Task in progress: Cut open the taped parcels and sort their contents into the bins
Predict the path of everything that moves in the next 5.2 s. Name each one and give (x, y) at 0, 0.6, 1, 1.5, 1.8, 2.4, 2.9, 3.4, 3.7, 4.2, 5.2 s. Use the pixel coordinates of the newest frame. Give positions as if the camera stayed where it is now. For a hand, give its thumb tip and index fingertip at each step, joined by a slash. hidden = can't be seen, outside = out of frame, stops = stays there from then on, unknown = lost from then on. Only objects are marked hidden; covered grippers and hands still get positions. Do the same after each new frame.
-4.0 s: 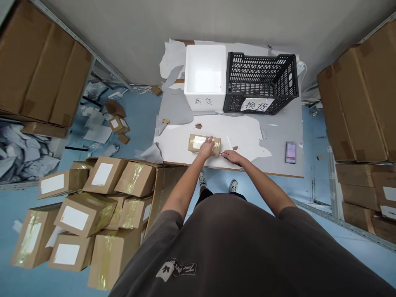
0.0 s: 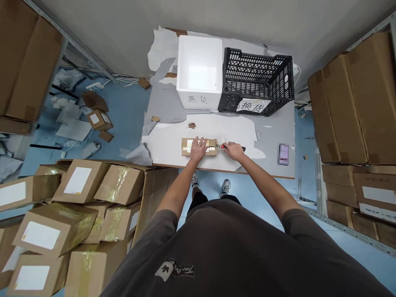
red and black utility knife: (231, 148) (224, 155) (214, 129) (222, 149) (218, 137) (226, 149) (221, 148) (228, 153) (227, 157) (234, 153) (230, 148)
left hand: (208, 146)/(207, 140) (206, 144)/(202, 138) (202, 151)/(199, 142) (201, 162)/(207, 154) (208, 157)/(208, 147) (209, 159)/(209, 149) (208, 160)/(209, 149) (207, 155)/(209, 145) (208, 155)/(210, 146) (214, 147)/(211, 138) (211, 144)/(210, 136)
right hand: (221, 149)/(222, 147) (214, 148)/(220, 149) (208, 130)/(213, 129) (212, 150)/(219, 149) (211, 138)/(216, 137) (220, 150)/(221, 152) (218, 149)/(219, 150) (217, 149)/(222, 151) (215, 152)/(221, 154) (227, 144)/(228, 150) (223, 149)/(222, 147)

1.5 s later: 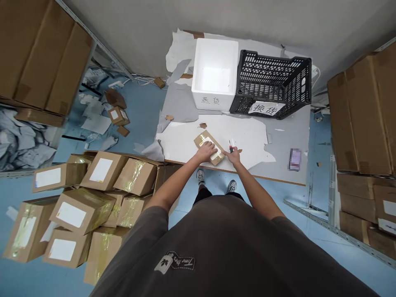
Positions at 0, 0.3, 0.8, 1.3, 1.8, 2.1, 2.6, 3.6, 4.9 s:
red and black utility knife: (231, 149) (229, 137) (235, 150) (231, 149) (237, 154) (237, 157) (243, 155) (240, 149) (245, 151)
left hand: (210, 161)/(217, 154) (218, 156)/(218, 147) (218, 158)/(218, 149) (217, 159)/(218, 149) (216, 155)/(218, 145) (218, 155)/(220, 146) (224, 147)/(222, 138) (221, 144)/(220, 137) (222, 148)/(218, 139)
right hand: (222, 150)/(229, 149) (221, 138)/(226, 137) (230, 150)/(230, 153) (228, 150)/(229, 150) (226, 149)/(231, 152) (224, 152)/(230, 154) (237, 146)/(237, 151) (233, 150)/(231, 148) (244, 143)/(246, 150)

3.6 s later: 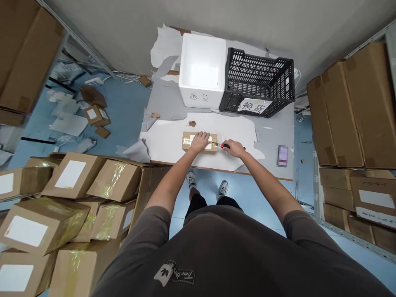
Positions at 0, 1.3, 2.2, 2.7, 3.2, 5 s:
small taped cardboard parcel: (200, 142) (199, 146) (194, 149) (184, 148) (188, 152) (174, 138)
green and white product box: hidden hidden hidden hidden (189, 151) (178, 136)
left hand: (211, 142)/(210, 135) (212, 146)/(208, 137) (183, 141)/(184, 134) (183, 155)/(186, 152) (189, 172)/(187, 162) (179, 158)/(179, 158)
right hand: (223, 148)/(222, 146) (234, 141)/(237, 148) (201, 139)/(208, 140) (187, 147)/(194, 136) (199, 146)/(204, 141) (170, 146)/(179, 134)

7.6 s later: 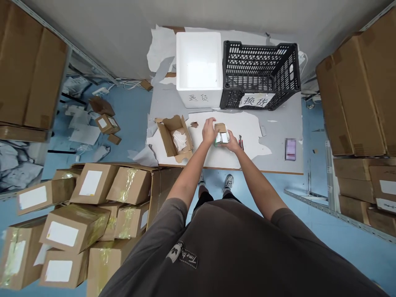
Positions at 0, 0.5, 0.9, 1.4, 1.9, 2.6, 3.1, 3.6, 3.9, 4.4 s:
green and white product box: (221, 137) (220, 138) (221, 138) (221, 139) (221, 140) (221, 140) (220, 148) stops
cream bottle with silver lid: (223, 138) (223, 138) (223, 138) (223, 138) (221, 137) (223, 133) (230, 125) (229, 125) (230, 119) (236, 119)
left hand: (218, 128)/(218, 123) (218, 137)/(221, 135) (219, 143)/(222, 131) (222, 145)/(220, 131) (222, 145)/(220, 132) (222, 146)/(220, 132) (230, 145)/(222, 117) (229, 141)/(220, 110) (232, 136)/(220, 100) (237, 139)/(223, 97)
right hand: (218, 144)/(224, 129) (220, 147)/(228, 131) (219, 139)/(222, 130) (227, 136)/(226, 131) (216, 141)/(221, 134) (223, 133)/(228, 125) (231, 103)/(243, 98) unknown

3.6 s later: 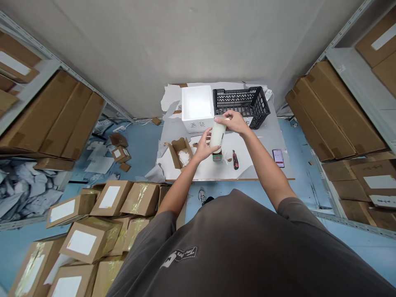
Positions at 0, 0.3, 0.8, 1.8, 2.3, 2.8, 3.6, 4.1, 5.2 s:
cream bottle with silver lid: (217, 135) (216, 129) (219, 129) (220, 126) (222, 126) (220, 125) (221, 130) (215, 136) (218, 148)
left hand: (220, 147)/(211, 128) (219, 141)/(211, 121) (223, 143)/(211, 119) (226, 142)/(212, 119) (229, 143)/(214, 118) (227, 141)/(212, 118) (221, 136)/(214, 118) (217, 131)/(216, 121) (219, 150)/(220, 141)

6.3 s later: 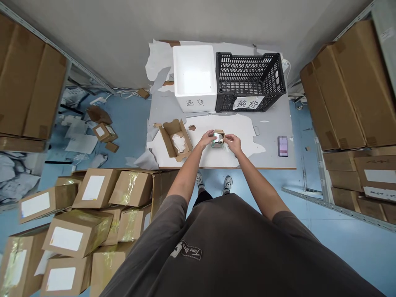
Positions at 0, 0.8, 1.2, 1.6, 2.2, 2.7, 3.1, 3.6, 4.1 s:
green and white product box: (217, 139) (218, 139) (218, 139) (218, 137) (224, 106) (229, 71) (224, 90) (231, 85) (231, 85)
left hand: (218, 138)/(217, 130) (216, 144)/(217, 138) (218, 146)/(216, 136) (218, 142)/(212, 133) (223, 112)/(218, 99) (231, 78)/(223, 63) (225, 94)/(222, 78) (191, 122)/(191, 106) (182, 156)/(182, 153)
right hand: (223, 139)/(224, 138) (221, 142)/(220, 140) (222, 145)/(223, 135) (217, 143)/(220, 132) (223, 109)/(228, 101) (229, 76)/(231, 66) (225, 96)/(223, 87) (215, 113)/(215, 91) (186, 156)/(181, 143)

